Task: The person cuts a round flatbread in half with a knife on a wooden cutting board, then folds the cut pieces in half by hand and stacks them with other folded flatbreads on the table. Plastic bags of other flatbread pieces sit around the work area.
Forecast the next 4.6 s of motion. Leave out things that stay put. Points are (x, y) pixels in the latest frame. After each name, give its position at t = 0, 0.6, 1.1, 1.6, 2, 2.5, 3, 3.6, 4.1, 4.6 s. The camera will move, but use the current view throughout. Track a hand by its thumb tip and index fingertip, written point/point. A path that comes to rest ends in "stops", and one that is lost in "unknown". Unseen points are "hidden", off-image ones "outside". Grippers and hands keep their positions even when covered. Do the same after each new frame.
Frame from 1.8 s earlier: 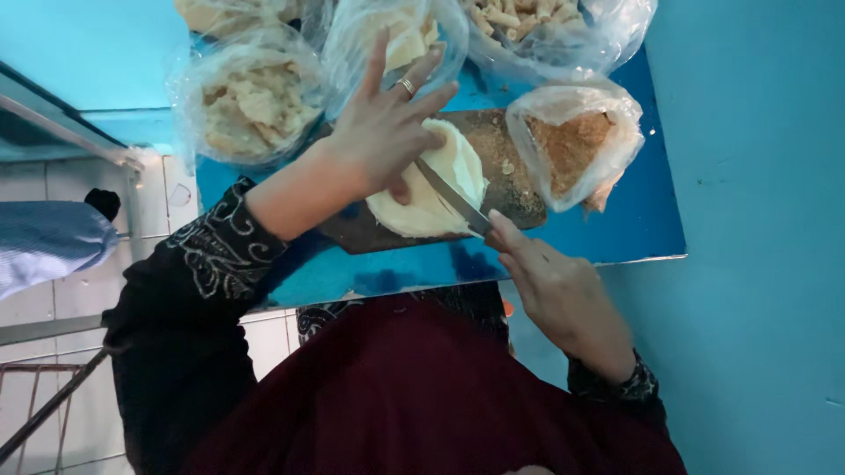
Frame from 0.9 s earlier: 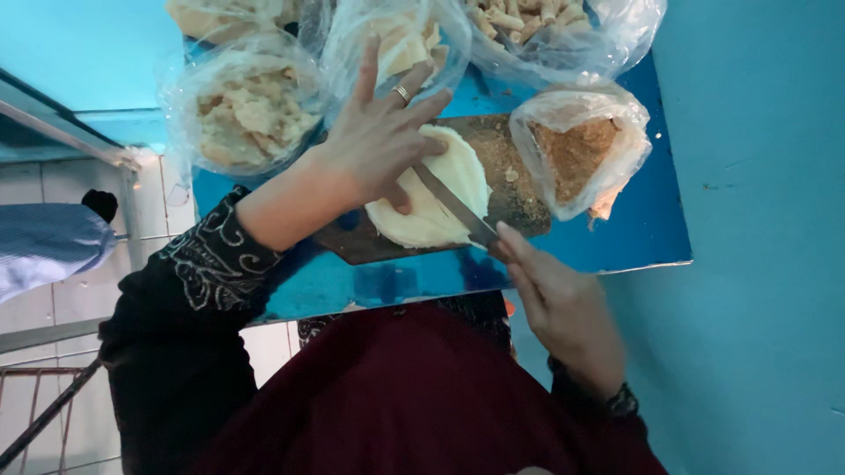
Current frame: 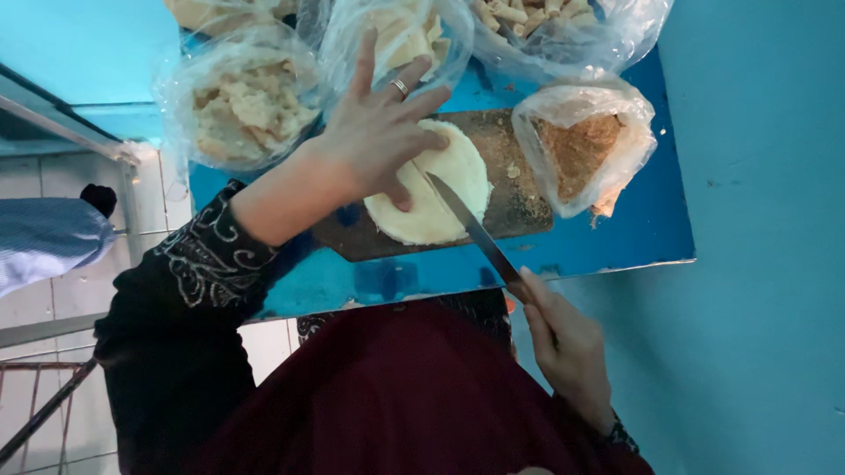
knife with wooden handle: (486, 245) (499, 248) (483, 254) (470, 253) (511, 286) (691, 213) (657, 180) (659, 187) stops
left hand: (392, 203)/(438, 145) (398, 207)/(442, 147) (396, 210)/(442, 151) (392, 205)/(436, 150) (391, 208)/(432, 149) (386, 195)/(385, 186) (388, 238)/(380, 222) (381, 227)/(384, 216) (384, 249)/(399, 217) (409, 244)/(400, 209)
right hand: (526, 303)/(523, 265) (538, 313)/(537, 274) (517, 324)/(517, 282) (503, 316)/(501, 277) (551, 339)/(550, 297) (672, 261)/(687, 251) (632, 224)/(661, 200) (649, 215)/(688, 186) (483, 243)/(471, 212) (647, 241)/(674, 206)

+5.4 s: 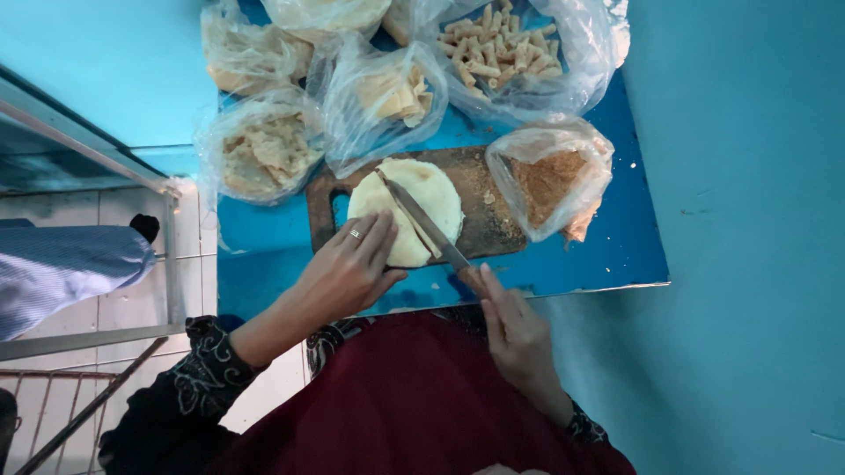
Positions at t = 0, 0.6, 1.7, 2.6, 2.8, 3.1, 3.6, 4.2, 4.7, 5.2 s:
knife with wooden handle: (437, 239) (429, 247) (603, 218) (597, 216) (597, 216) (597, 216) (597, 216) (666, 210) (421, 246) (418, 244)
pale flatbread stack: (405, 212) (404, 211) (398, 212) (389, 200) (378, 194) (380, 218) (384, 224) (388, 224) stops
left hand: (404, 278)/(390, 225) (407, 280)/(388, 221) (388, 266)/(388, 235) (332, 205)/(335, 181) (333, 191)/(334, 167) (364, 263)/(374, 243) (366, 214)/(363, 191) (371, 206)/(375, 191) (371, 215)/(363, 212) (372, 215)/(369, 199)
right hand: (484, 302)/(486, 268) (466, 314)/(461, 278) (599, 256)/(612, 232) (497, 236)/(513, 192) (417, 217)/(404, 181) (410, 210)/(394, 177) (511, 221)/(509, 196) (632, 258)/(670, 228) (457, 309)/(456, 267) (448, 304)/(443, 266)

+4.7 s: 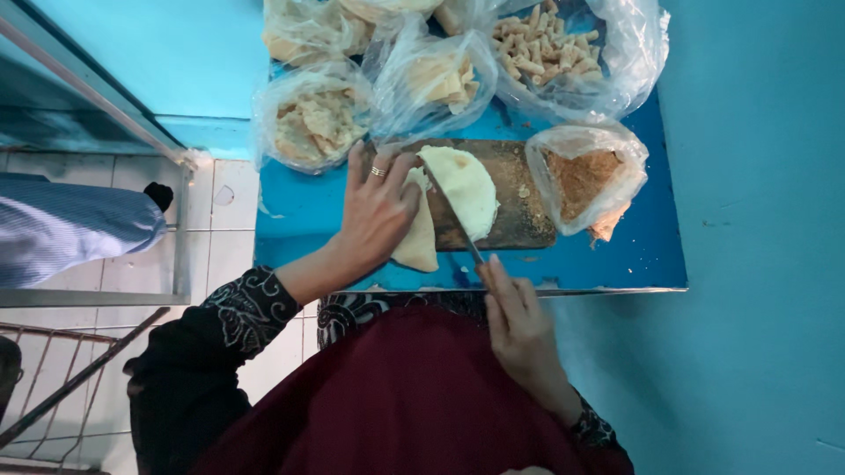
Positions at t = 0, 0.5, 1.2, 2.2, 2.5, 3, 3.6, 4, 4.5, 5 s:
knife with wooden handle: (462, 230) (459, 227) (667, 246) (629, 221) stops
pale flatbread stack: (429, 210) (430, 209) (427, 209) (423, 202) (407, 191) (443, 193) (498, 208) (467, 180) (463, 183) (458, 172)
left hand: (412, 196)/(404, 193) (412, 197)/(411, 181) (404, 299)/(416, 242) (398, 243)/(409, 222) (383, 179)/(388, 169) (397, 166)/(416, 144) (467, 206)/(476, 193) (450, 139)/(463, 135) (423, 163)/(439, 155) (416, 177)/(442, 153)
right hand: (488, 296)/(493, 254) (479, 291)/(480, 252) (646, 279)/(668, 257) (550, 242)/(588, 201) (460, 239)/(466, 167) (479, 218)/(477, 185) (538, 213)/(538, 180) (509, 196)/(503, 191) (467, 234)/(465, 210) (474, 211)/(474, 199)

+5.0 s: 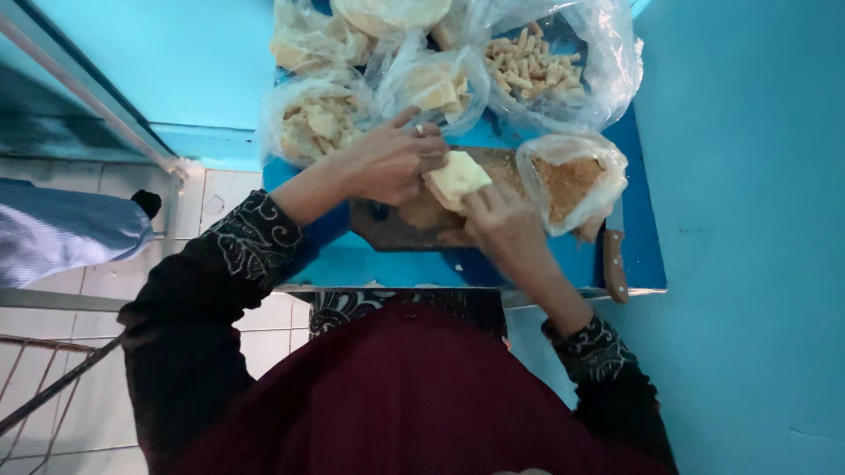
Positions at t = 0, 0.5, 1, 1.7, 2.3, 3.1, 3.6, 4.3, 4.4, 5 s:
knife with wooden handle: (614, 226) (614, 226) (614, 226) (622, 225) (471, 223) (459, 225) stops
pale flatbread stack: (457, 181) (460, 170) (442, 193) (447, 200) (443, 201) (444, 203) (442, 209) stops
left hand: (417, 185)/(442, 163) (424, 180)/(439, 155) (410, 230)/(422, 206) (420, 227)/(424, 205) (415, 228)/(421, 160) (409, 222)/(440, 176) (423, 204)/(438, 197) (408, 216)/(444, 197) stops
right hand: (472, 217)/(473, 206) (497, 172)/(491, 154) (472, 214)/(470, 201) (617, 256)/(632, 234) (483, 279)/(492, 238) (475, 288)/(475, 246) (471, 287)/(474, 246) (480, 289)/(471, 246) (475, 285)/(467, 241) (482, 287)/(476, 243)

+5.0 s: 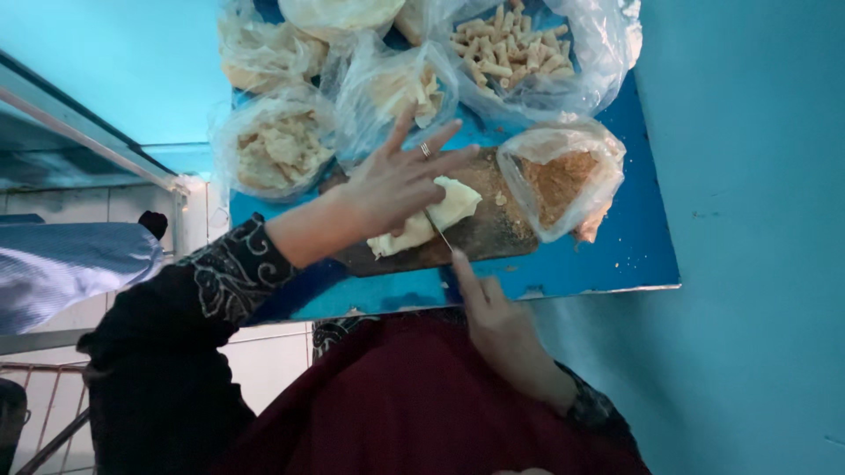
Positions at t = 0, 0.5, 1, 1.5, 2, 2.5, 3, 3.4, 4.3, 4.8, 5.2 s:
knife with wooden handle: (442, 236) (457, 251) (695, 261) (618, 205) (613, 213) stops
pale flatbread stack: (425, 216) (425, 216) (423, 220) (421, 212) (420, 204) (427, 200) (402, 223) (404, 223) hidden hidden hidden
clear plastic bag of flatbread wedges: (399, 94) (399, 94) (399, 94) (399, 94) (399, 94) (399, 94) (399, 94) (400, 93) (358, 89) (366, 95) (375, 82)
left hand: (390, 225)/(421, 204) (391, 229)/(428, 203) (392, 224)/(427, 204) (376, 234)/(377, 227) (401, 224)/(377, 203) (406, 225)/(383, 188) (350, 168)/(328, 148) (352, 80)/(343, 48) (365, 110)/(367, 48) (341, 110)/(359, 57) (372, 118)/(351, 63)
right hand: (473, 295)/(460, 252) (489, 317)/(482, 278) (694, 306)/(713, 287) (610, 227)/(620, 197) (442, 195)/(442, 146) (466, 190)/(480, 176) (419, 236)/(386, 202) (423, 235)/(395, 207) (319, 66)/(315, 34) (324, 87)/(307, 62) outside

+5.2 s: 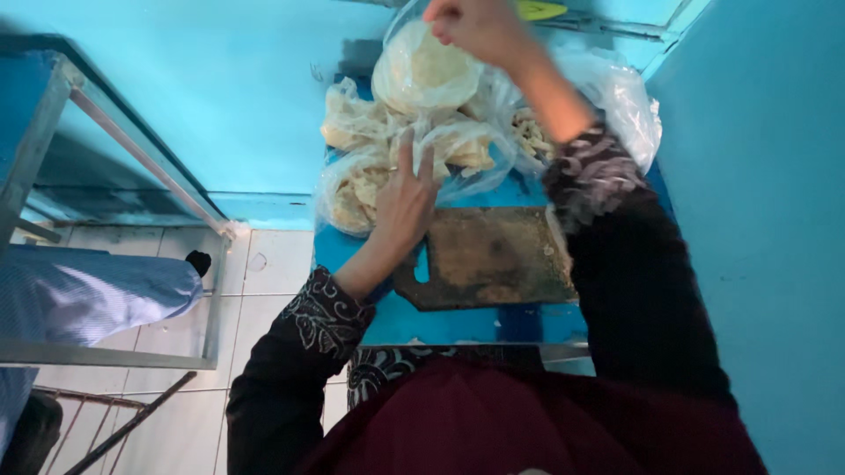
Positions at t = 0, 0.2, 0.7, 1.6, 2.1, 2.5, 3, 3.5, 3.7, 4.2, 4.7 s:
round pale flatbread stack: hidden hidden hidden hidden hidden (416, 59) (460, 105) (508, 155) (528, 176) (454, 271) (460, 279)
clear plastic bag of flatbread wedges: (456, 150) (451, 146) (452, 151) (449, 152) (450, 151) (446, 150) (442, 152) (455, 169) stops
left hand: (440, 179)/(429, 136) (411, 179)/(414, 121) (411, 182)/(427, 123) (423, 182)/(439, 134) (422, 186)/(439, 132) (420, 186)/(439, 134) (421, 179)/(438, 128) (456, 187)/(434, 130) (442, 242)/(471, 217) (454, 293)/(426, 245) (481, 329)/(442, 254)
right hand: (398, 13)/(392, 12) (392, 65)/(393, 49) (395, 44)/outside (404, 61)/(401, 34) unknown

